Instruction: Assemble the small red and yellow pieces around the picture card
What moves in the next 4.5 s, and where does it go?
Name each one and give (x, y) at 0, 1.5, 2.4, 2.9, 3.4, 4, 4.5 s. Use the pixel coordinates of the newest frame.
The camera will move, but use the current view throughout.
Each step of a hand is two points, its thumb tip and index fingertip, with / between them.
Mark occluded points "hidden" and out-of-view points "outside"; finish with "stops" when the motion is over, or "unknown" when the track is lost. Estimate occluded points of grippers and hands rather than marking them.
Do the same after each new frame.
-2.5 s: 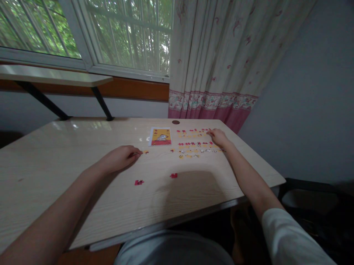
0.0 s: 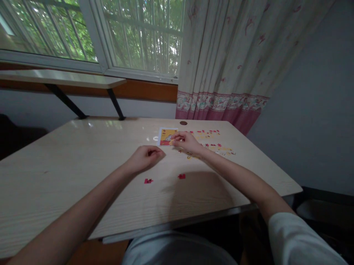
yellow puzzle piece: (172, 141) (166, 149) (160, 151) stops
left hand: (163, 154)/(163, 156) (151, 149)/(153, 150) (151, 153)/(157, 152) stops
right hand: (171, 142)/(170, 139) (168, 148)/(169, 148) (165, 149)/(164, 151) (175, 144)/(174, 145) (179, 149)/(178, 151) (207, 138)/(204, 136) (203, 139)/(200, 137)

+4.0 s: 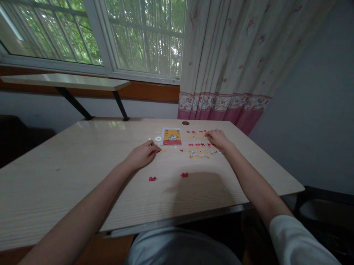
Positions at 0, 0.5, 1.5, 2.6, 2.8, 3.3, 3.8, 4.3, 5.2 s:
yellow puzzle piece: (206, 135) (203, 136) (178, 143) (171, 149) stops
left hand: (155, 152)/(161, 151) (155, 152)/(160, 151) (169, 152)/(170, 152) stops
right hand: (209, 137)/(206, 136) (204, 138)/(202, 136) (177, 144)/(176, 142) (182, 153)/(183, 151) (181, 153)/(181, 151) (176, 149)/(176, 148) (176, 150)/(176, 148) (179, 148)/(178, 148) (174, 150)/(174, 152)

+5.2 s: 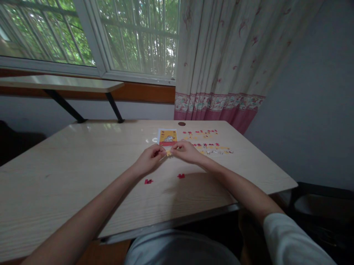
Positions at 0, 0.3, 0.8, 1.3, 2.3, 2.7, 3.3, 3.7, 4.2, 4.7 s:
yellow puzzle piece: hidden hidden (202, 135) (199, 135) (178, 149) (175, 150) (176, 149) (175, 150) stops
left hand: (166, 152)/(165, 156) (165, 150)/(166, 151) (164, 150)/(164, 150) (163, 150)/(164, 149) (171, 155)/(171, 156) (170, 154)/(170, 156) (171, 153)/(172, 149) (170, 152)/(172, 148) (169, 154)/(168, 152) (170, 153)/(170, 151)
right hand: (171, 151)/(171, 153) (190, 135)/(189, 137) (203, 134)/(204, 134) (201, 136)/(200, 136) (176, 152)/(180, 149) (177, 152)/(176, 149) (179, 150)/(178, 150) (178, 150)/(177, 150) (180, 154)/(177, 152) (180, 154)/(176, 153)

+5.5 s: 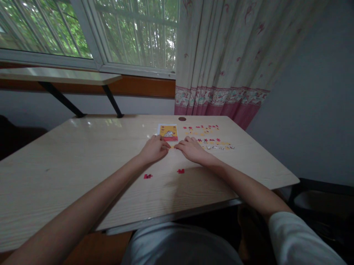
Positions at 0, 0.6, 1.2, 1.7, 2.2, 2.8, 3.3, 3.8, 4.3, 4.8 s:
yellow puzzle piece: hidden hidden hidden (205, 129) (202, 129) (173, 141) (169, 143) (169, 144) (165, 148) (166, 148)
left hand: (167, 149)/(170, 147) (165, 150)/(170, 148) (149, 146)/(153, 144) (148, 146)/(153, 144) (149, 146)/(154, 144) (167, 148)/(167, 150) (165, 144)/(164, 146) (162, 144)/(163, 144) (157, 150)/(162, 148) (159, 151)/(165, 149)
right hand: (179, 149)/(174, 148) (181, 147)/(175, 146) (214, 133)/(211, 130) (205, 128)/(205, 129) (203, 131)/(204, 131) (171, 146)/(168, 141) (170, 144)/(169, 139) (171, 144)/(170, 140) (167, 148)/(167, 146) (168, 148)/(168, 146)

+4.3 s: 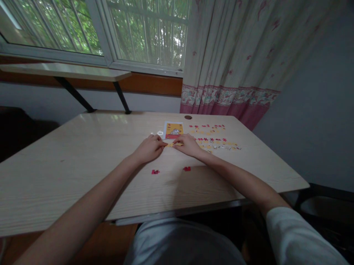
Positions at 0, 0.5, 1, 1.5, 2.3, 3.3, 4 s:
left hand: (163, 147)/(168, 146) (165, 148)/(171, 146) (164, 148)/(171, 147) (168, 149)/(170, 148) (168, 150)/(170, 149) (156, 145)/(164, 144) (160, 145)/(166, 144)
right hand: (173, 146)/(173, 144) (174, 146)/(174, 144) (178, 146)/(177, 144) (176, 146)/(176, 144) (176, 147)/(175, 147) (185, 146)/(182, 145) (184, 145)/(182, 143)

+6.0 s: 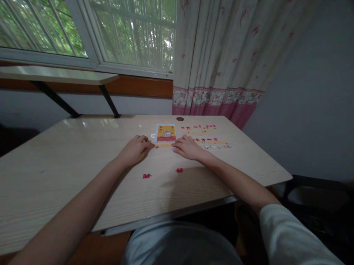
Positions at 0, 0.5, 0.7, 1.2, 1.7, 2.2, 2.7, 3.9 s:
right hand: (173, 150)/(172, 147) (173, 151)/(172, 146) (173, 151)/(172, 147) (173, 151)/(172, 146) (173, 150)/(172, 146) (173, 151)/(172, 146) (177, 142)/(176, 139) (189, 126)/(192, 126)

